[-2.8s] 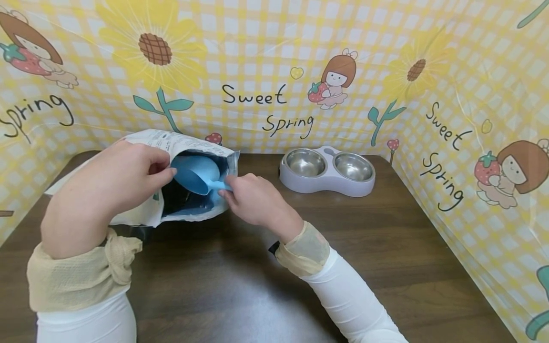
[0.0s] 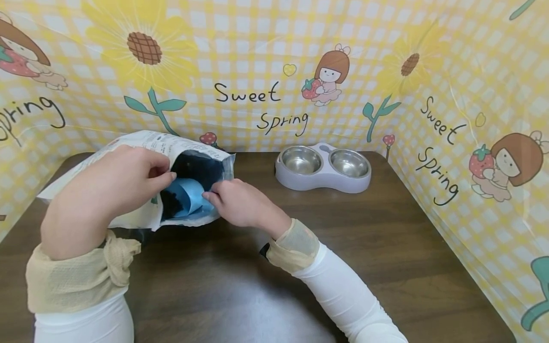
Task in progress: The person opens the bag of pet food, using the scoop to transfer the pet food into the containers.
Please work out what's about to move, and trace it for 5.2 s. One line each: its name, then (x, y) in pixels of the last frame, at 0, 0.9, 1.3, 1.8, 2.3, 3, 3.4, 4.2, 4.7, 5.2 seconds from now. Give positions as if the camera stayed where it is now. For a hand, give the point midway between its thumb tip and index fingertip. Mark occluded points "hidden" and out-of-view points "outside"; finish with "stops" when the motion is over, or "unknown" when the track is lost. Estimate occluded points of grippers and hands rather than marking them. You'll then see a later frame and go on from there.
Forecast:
light blue plastic scoop: (189, 196) (189, 196) (193, 191) (199, 186) (201, 185) (210, 184) (225, 184) (261, 177) (279, 171) (295, 159)
right hand: (204, 202) (213, 198) (222, 191) (229, 186) (231, 184) (245, 181) (263, 179) (299, 174) (315, 170) (326, 164)

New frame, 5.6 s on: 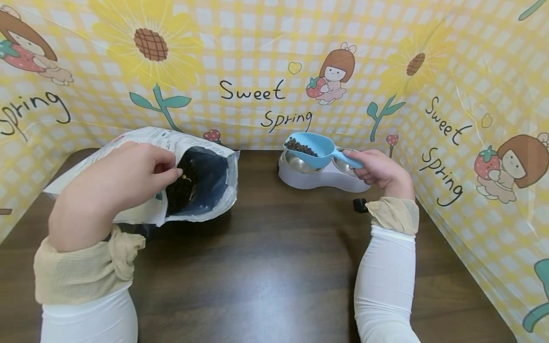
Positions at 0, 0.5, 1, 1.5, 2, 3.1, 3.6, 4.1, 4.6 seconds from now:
right hand: (339, 160) (341, 161) (339, 162) (336, 163) (335, 162) (333, 161) (334, 161) (330, 162) (326, 158)

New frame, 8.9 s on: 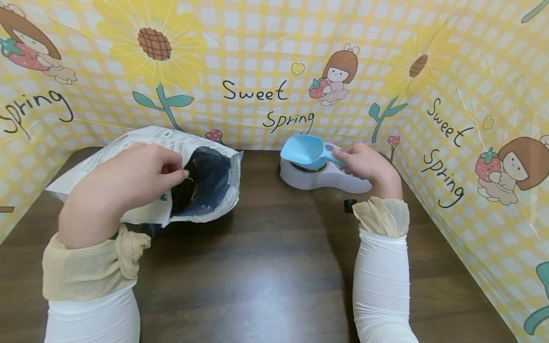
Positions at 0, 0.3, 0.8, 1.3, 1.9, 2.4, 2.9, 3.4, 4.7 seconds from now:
light blue plastic scoop: (307, 152) (300, 153) (289, 156) (284, 160) (268, 172) (227, 187) (214, 179) (209, 182) (195, 195)
right hand: (327, 161) (325, 162) (320, 165) (319, 167) (307, 176) (267, 185) (243, 187) (227, 190) (209, 206)

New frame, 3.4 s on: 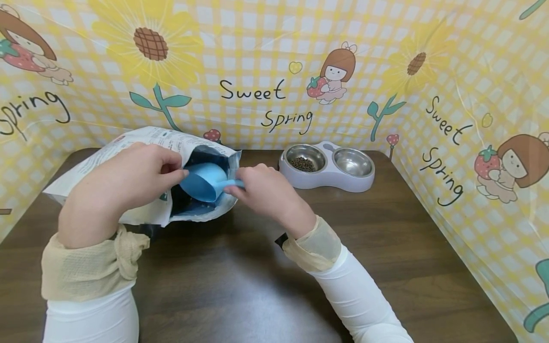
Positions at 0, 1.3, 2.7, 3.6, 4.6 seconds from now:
light blue plastic scoop: (207, 182) (193, 195) (193, 198) (199, 190) (206, 185)
right hand: (225, 190) (207, 207) (214, 201) (225, 191) (239, 185)

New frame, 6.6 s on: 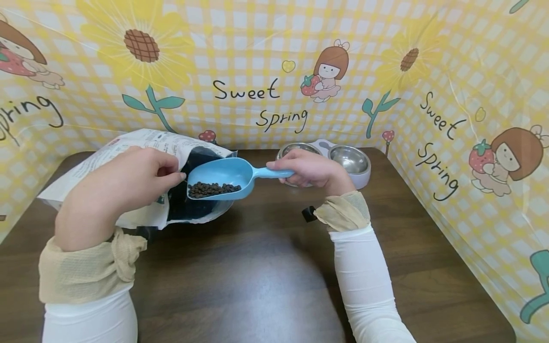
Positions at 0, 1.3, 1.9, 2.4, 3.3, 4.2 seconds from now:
light blue plastic scoop: (228, 178) (267, 167) (287, 154) (305, 140) (320, 141) (323, 146)
right hand: (268, 174) (307, 167) (324, 160) (335, 153) (339, 154) (339, 156)

